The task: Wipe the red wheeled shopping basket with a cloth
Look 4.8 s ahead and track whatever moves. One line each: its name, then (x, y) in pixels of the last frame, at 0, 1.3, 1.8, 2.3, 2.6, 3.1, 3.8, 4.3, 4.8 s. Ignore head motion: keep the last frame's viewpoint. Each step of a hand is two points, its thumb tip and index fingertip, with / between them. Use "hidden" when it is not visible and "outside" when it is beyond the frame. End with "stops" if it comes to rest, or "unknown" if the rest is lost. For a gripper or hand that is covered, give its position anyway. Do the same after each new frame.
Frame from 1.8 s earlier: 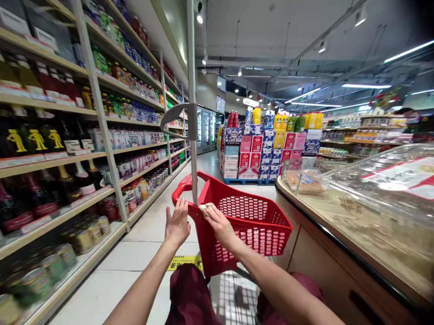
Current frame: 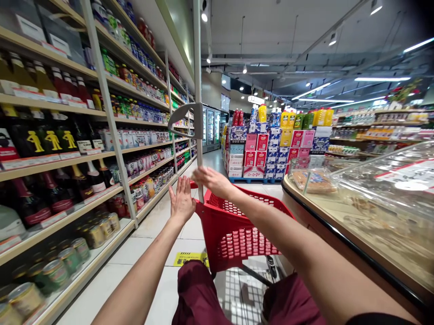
small white cloth: (196, 175) (249, 209) (282, 240) (271, 227) (261, 242) (243, 218) (225, 226) (206, 207) (225, 206)
left hand: (191, 198)/(189, 177) (237, 227)/(240, 212) (259, 242)/(264, 226) (248, 242)/(252, 226) (244, 243)/(250, 227) (233, 245)/(237, 227) (211, 242)/(214, 222) (199, 235)/(198, 216) (213, 221)/(215, 202)
right hand: (205, 181)/(190, 177) (259, 222)/(250, 214) (291, 250)/(280, 235) (280, 241)/(268, 230) (265, 244)/(255, 236) (251, 235)/(243, 227) (230, 237)/(222, 229) (213, 227)/(206, 220) (232, 213)/(226, 204)

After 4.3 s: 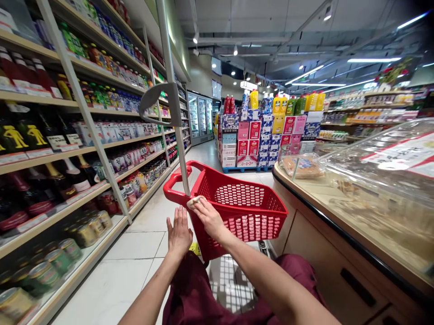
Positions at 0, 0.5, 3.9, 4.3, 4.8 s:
small white cloth: (194, 202) (214, 199) hidden (209, 197) (193, 222)
left hand: (187, 230)/(185, 211) (201, 216)/(203, 197) unknown
right hand: (201, 222)/(194, 215) (221, 206)/(215, 197) (230, 207)/(223, 199) (212, 208)/(200, 201) (196, 230)/(188, 225)

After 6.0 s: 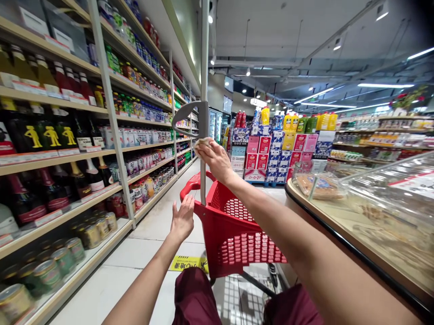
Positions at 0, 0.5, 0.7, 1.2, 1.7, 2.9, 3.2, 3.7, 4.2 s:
small white cloth: (202, 143) (210, 169) (213, 205) (239, 211) (288, 219) (297, 222) (289, 221) (289, 234) (273, 250)
left hand: (186, 217)/(195, 200) (187, 218)/(196, 200) (187, 218)/(194, 200) (215, 223)/(220, 206) (239, 230)/(242, 214) (256, 237)/(260, 220) (256, 237)/(260, 221) (257, 245)/(264, 228) (253, 246)/(260, 229)
right hand: (211, 168)/(195, 160) (213, 180)/(204, 170) (225, 216)/(215, 207) (246, 222)/(238, 212) (287, 232)/(276, 219) (297, 237)/(287, 221) (294, 236)/(285, 222) (297, 248)/(287, 234) (281, 253)/(269, 241)

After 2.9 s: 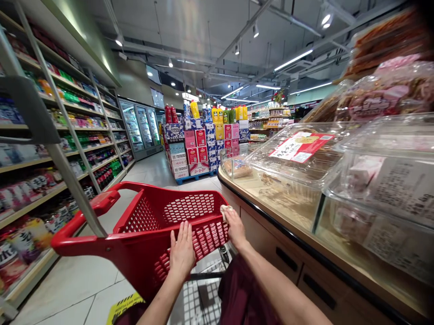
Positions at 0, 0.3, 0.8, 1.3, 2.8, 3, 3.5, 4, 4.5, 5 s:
small white cloth: (224, 211) (217, 214) (219, 226) (208, 250) (171, 265) (155, 236) (143, 273) (112, 261) (123, 232) (159, 229)
left hand: (188, 247)/(191, 226) (188, 248)/(191, 227) (190, 256)/(196, 233) (187, 260)/(192, 236) (143, 286)/(149, 257) (130, 289)/(132, 259) (109, 294)/(105, 265) (97, 296)/(87, 269) (110, 280)/(102, 254) (145, 258)/(145, 233)
right hand: (226, 225)/(217, 214) (223, 226)/(213, 217) (227, 236)/(218, 227) (216, 248)/(203, 243) (172, 267)/(161, 262) (164, 261)/(152, 256) (144, 275)/(132, 272) (112, 281)/(100, 276) (127, 252)/(117, 243) (172, 237)/(162, 228)

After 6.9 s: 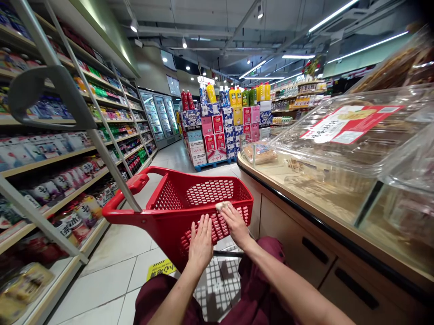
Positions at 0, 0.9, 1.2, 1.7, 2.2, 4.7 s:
small white cloth: (220, 207) (206, 237) (195, 234) (176, 239) (147, 222) (207, 205)
left hand: (209, 242)/(211, 222) (189, 254)/(190, 232) (182, 256)/(182, 233) (161, 263)/(158, 239) (145, 264)/(138, 241) unknown
right hand: (232, 225)/(222, 218) (210, 239)/(199, 233) (200, 242)/(189, 237) (184, 247)/(172, 242) (159, 248)/(148, 242) (220, 213)/(206, 205)

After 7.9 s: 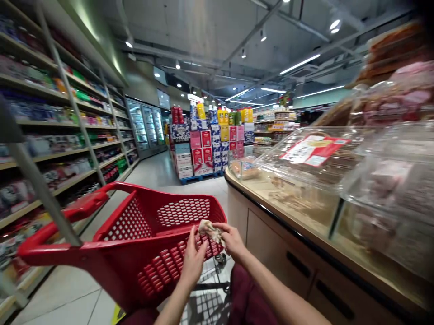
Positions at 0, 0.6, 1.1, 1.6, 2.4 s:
small white cloth: (210, 230) (215, 219) (218, 245) (219, 217) (196, 226)
left hand: (201, 239)/(197, 225) (170, 244)/(172, 227) (177, 246)/(176, 230) (185, 244)/(185, 226) (173, 256)/(177, 234)
right hand: (219, 233)/(212, 226) (220, 232)/(212, 229) (221, 241)/(211, 238) (223, 237)/(215, 231) (202, 245)/(194, 240)

